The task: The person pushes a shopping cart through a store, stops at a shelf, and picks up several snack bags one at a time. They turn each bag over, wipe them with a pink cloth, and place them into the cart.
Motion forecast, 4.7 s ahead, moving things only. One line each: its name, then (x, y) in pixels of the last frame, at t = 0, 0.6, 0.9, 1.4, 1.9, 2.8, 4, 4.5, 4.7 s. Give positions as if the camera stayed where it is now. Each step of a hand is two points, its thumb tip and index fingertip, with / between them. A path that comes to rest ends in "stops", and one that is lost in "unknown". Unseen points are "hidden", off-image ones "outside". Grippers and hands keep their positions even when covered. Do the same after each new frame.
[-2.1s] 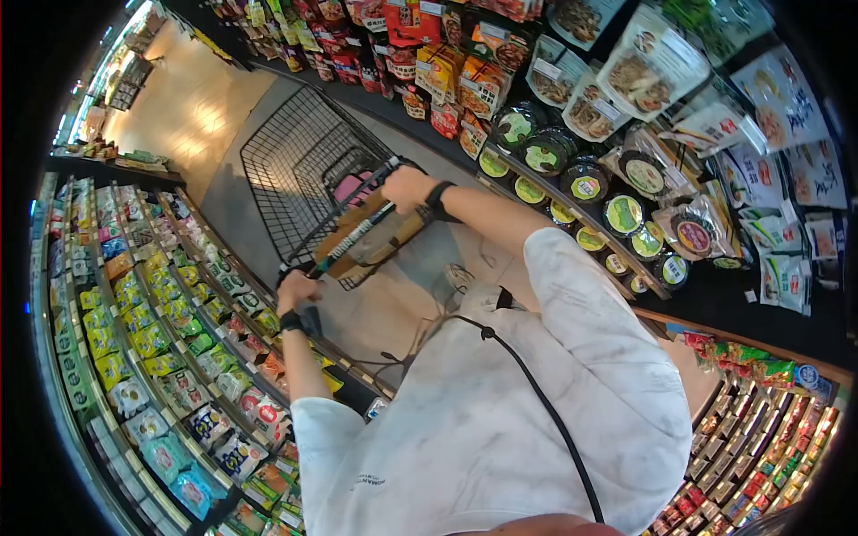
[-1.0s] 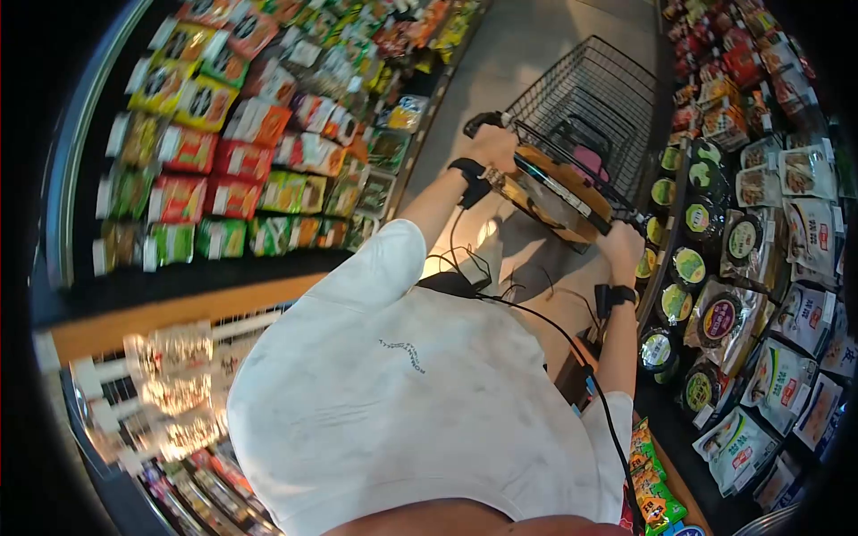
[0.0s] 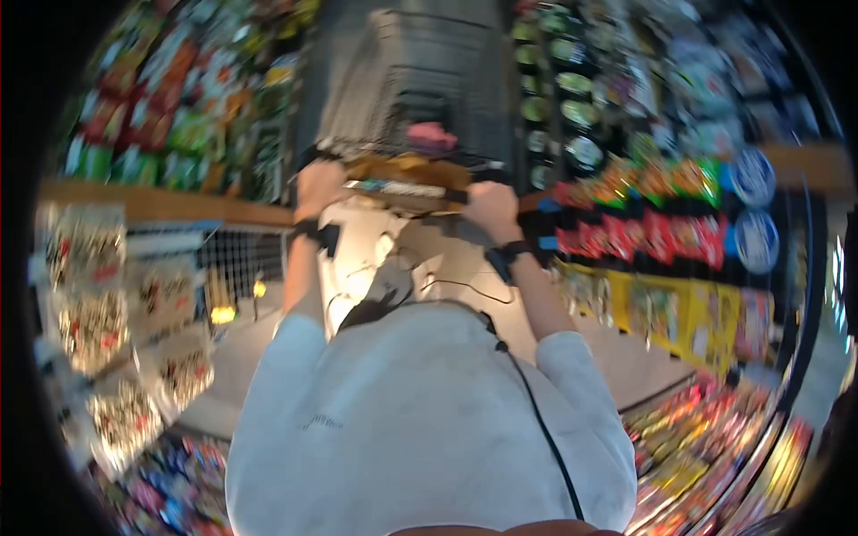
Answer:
black wire shopping cart: (418, 107) (377, 226) (362, 287) (405, 405) (395, 458) (302, 521) (138, 458) (99, 421) (86, 414)
left hand: (344, 189)/(342, 177) (352, 318)/(344, 311) (339, 362)/(333, 356) (381, 450)/(373, 447) (408, 505)/(401, 503) outside (166, 477)/(167, 477) (120, 439)/(121, 440) (106, 427)/(107, 427)
right hand: (471, 205)/(477, 200) (468, 307)/(475, 294) (453, 347)/(464, 345) (473, 422)/(478, 414) (478, 472)/(481, 465) (375, 507)/(373, 501) (144, 435)/(143, 431) (102, 400)/(101, 398) (85, 406)/(83, 403)

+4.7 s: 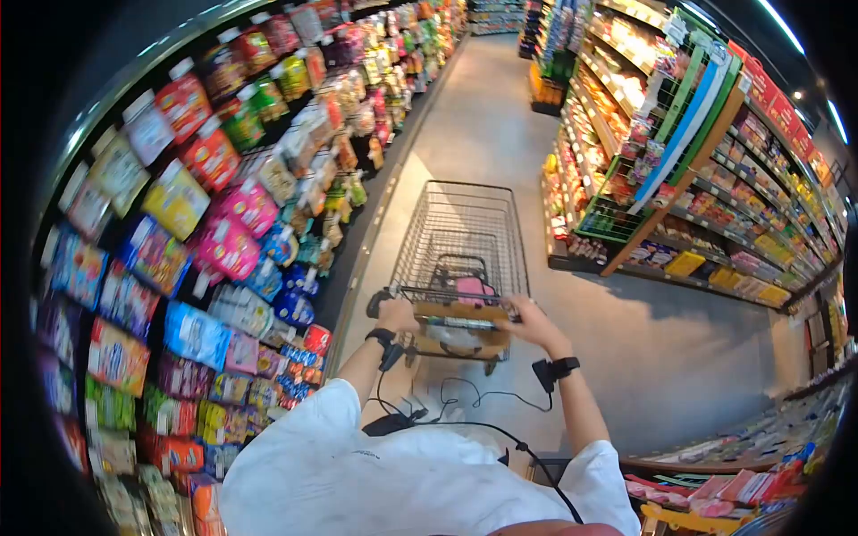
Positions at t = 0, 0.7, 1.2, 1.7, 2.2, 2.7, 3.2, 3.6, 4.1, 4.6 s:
black wire shopping cart: (460, 257) (494, 138) (492, 99) (491, 75) (492, 59) (491, 47) (491, 39) (489, 34) (487, 29) (486, 25)
left hand: (411, 327)/(406, 317) (471, 141)/(467, 140) (474, 92)/(470, 92) (477, 65)/(474, 65) (482, 49)/(479, 49) (482, 38)/(481, 38) (482, 30)/(480, 30) (481, 26)/(480, 26) (481, 21)/(480, 21) (481, 18)/(480, 17)
right hand: (500, 324)/(504, 304) (534, 30)/(521, 24) (519, 39)/(516, 38) (513, 69)/(513, 68) (511, 52)/(513, 53) (509, 41)/(510, 41) (505, 33)/(506, 34) (501, 29)/(503, 29) (499, 22)/(500, 23) (497, 19)/(498, 19)

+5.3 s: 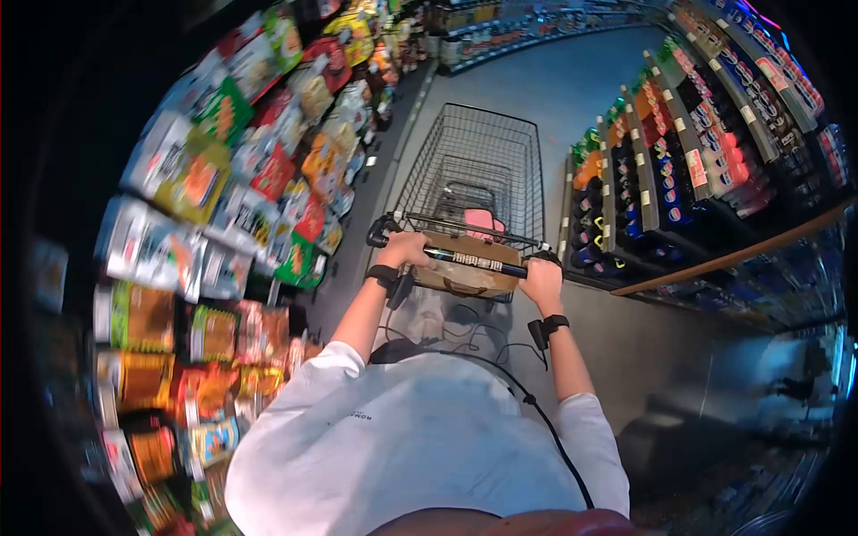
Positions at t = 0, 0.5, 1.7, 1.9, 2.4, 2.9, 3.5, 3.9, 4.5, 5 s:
black wire shopping cart: (472, 190) (494, 97) (494, 23) (493, 20) stops
pink cloth: (481, 222) (481, 222) (481, 222) (481, 222) (503, 56) (497, 27) (502, 6) (474, 2) (470, 7) outside
yellow and white striped snack bag: hidden hidden (367, 1) (367, 1) (367, 1) (367, 1) (367, 1) (367, 1) outside outside
left hand: (435, 271)/(428, 249) (471, 115)/(463, 113) (482, 21)/(480, 24) (483, 22)/(479, 23) (486, 16)/(482, 19) outside outside outside outside outside
right hand: (525, 278)/(527, 272) (536, 149)/(536, 146) (489, 3)/(490, 8) (489, 51)/(486, 52) (492, 55)/(493, 58) (496, 22)/(497, 23) (503, 4)/(501, 4) (477, 2)/(475, 5) (471, 7)/(472, 11) outside

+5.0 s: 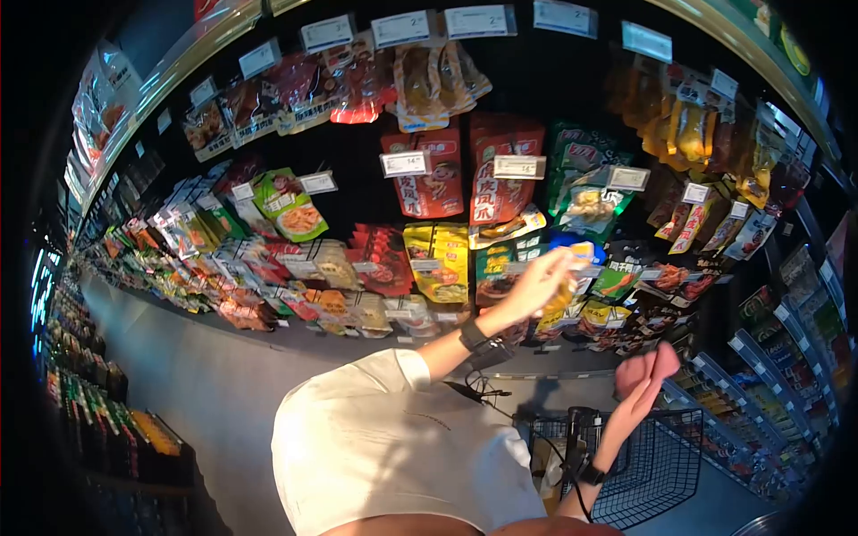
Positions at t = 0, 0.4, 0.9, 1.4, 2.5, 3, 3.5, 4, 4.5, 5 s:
pink cloth: (645, 368) (607, 320) (603, 389) (541, 407) (597, 448) (584, 444) (603, 443) (584, 284) (566, 348) (587, 357)
yellow and white striped snack bag: (564, 284) (604, 296) (622, 344) (577, 360) hidden hidden hidden hidden hidden hidden
yellow and white striped snack bag: (508, 229) (508, 229) (508, 229) (508, 229) (508, 229) (503, 230) (530, 227) (544, 271) (556, 318) (589, 339)
left hand: (573, 260)/(582, 255) (596, 287)/(615, 296) (620, 338)/(627, 347) (588, 309)/(602, 327) (499, 225)/(499, 216) (532, 232)/(530, 214) (529, 229)/(537, 213) (589, 286)/(602, 286) (561, 280)/(577, 291) (593, 326)/(607, 317)
right hand: (647, 378)/(659, 362) (581, 346)/(605, 317) (586, 375)/(601, 360) (564, 377)/(569, 371) (600, 448)/(606, 442) (581, 444)/(590, 438) (608, 445)/(614, 440) (567, 313)/(589, 283) (549, 337)/(555, 330) (557, 358)/(583, 350)

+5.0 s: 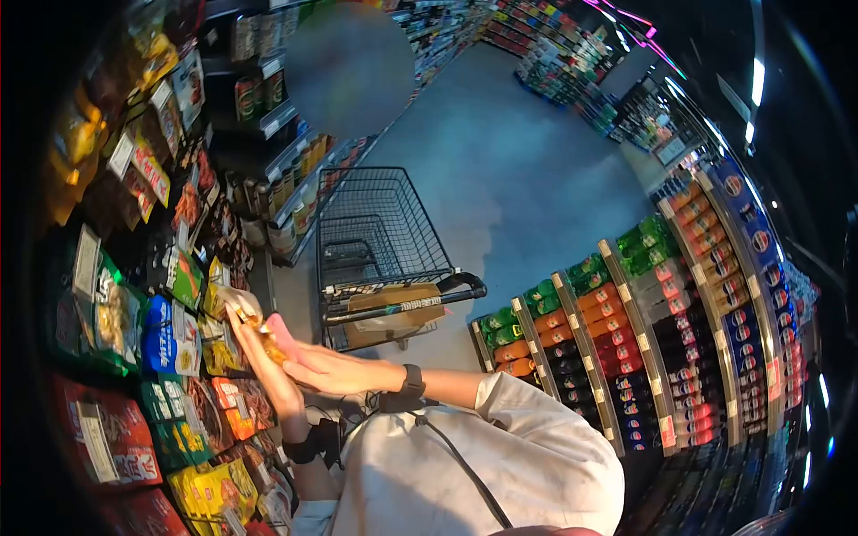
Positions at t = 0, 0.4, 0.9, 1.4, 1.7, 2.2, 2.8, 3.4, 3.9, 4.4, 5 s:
pink cloth: (279, 331) (278, 293) (362, 222) (383, 312) (390, 333) (363, 444) (323, 490) (323, 332) (327, 310) stops
yellow and white striped snack bag: (257, 330) (310, 302) (368, 274) (324, 294) (317, 320) (282, 433) (267, 509) outside hidden hidden hidden
left hand: (244, 330)/(229, 307) (285, 302)/(283, 290) (348, 259)/(334, 251) (296, 287)/(291, 278) (292, 323)/(283, 313) (293, 480)/(269, 476) (274, 532)/(246, 531) outside unknown
right hand: (289, 372)/(270, 335) (292, 313)/(268, 290) (363, 226)/(345, 219) (365, 311)/(347, 310) (359, 335)/(346, 340) (334, 447)/(320, 448) (343, 501)/(316, 493) (307, 337)/(307, 335) (319, 306)/(315, 303) stops

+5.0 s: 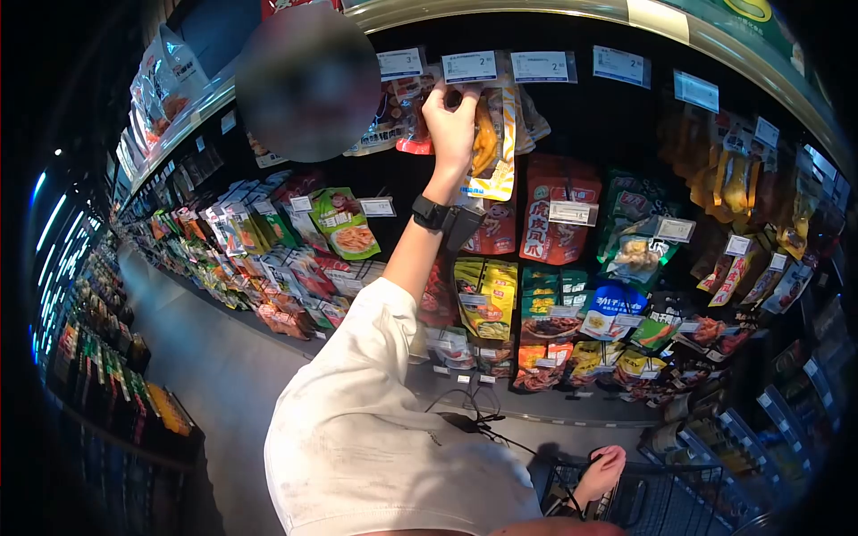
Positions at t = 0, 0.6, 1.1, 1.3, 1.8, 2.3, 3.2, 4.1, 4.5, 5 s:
pink cloth: (607, 460) (608, 460) (610, 455) (621, 464) (684, 500) (623, 502) (665, 497) (603, 390) (614, 427) (619, 430)
yellow and white striped snack bag: hidden hidden hidden hidden hidden hidden (684, 475) (546, 287) (502, 172) (497, 136)
left hand: (475, 84)/(474, 80) (493, 90)/(482, 84) (498, 169)/(486, 140) (529, 221)/(534, 209) (613, 440)/(604, 440) (664, 465)/(682, 453) (619, 410)/(627, 409) (543, 270)/(548, 259) (495, 136)/(499, 129) (474, 79)/(476, 74)
right hand: (617, 452)/(616, 451) (618, 452)/(615, 453) (614, 447)/(612, 447) (630, 464)/(630, 462) (694, 487)/(691, 491) (619, 485)/(621, 490) (690, 483)/(691, 480) (602, 403)/(608, 380) (607, 440)/(618, 426) (613, 441)/(624, 432)

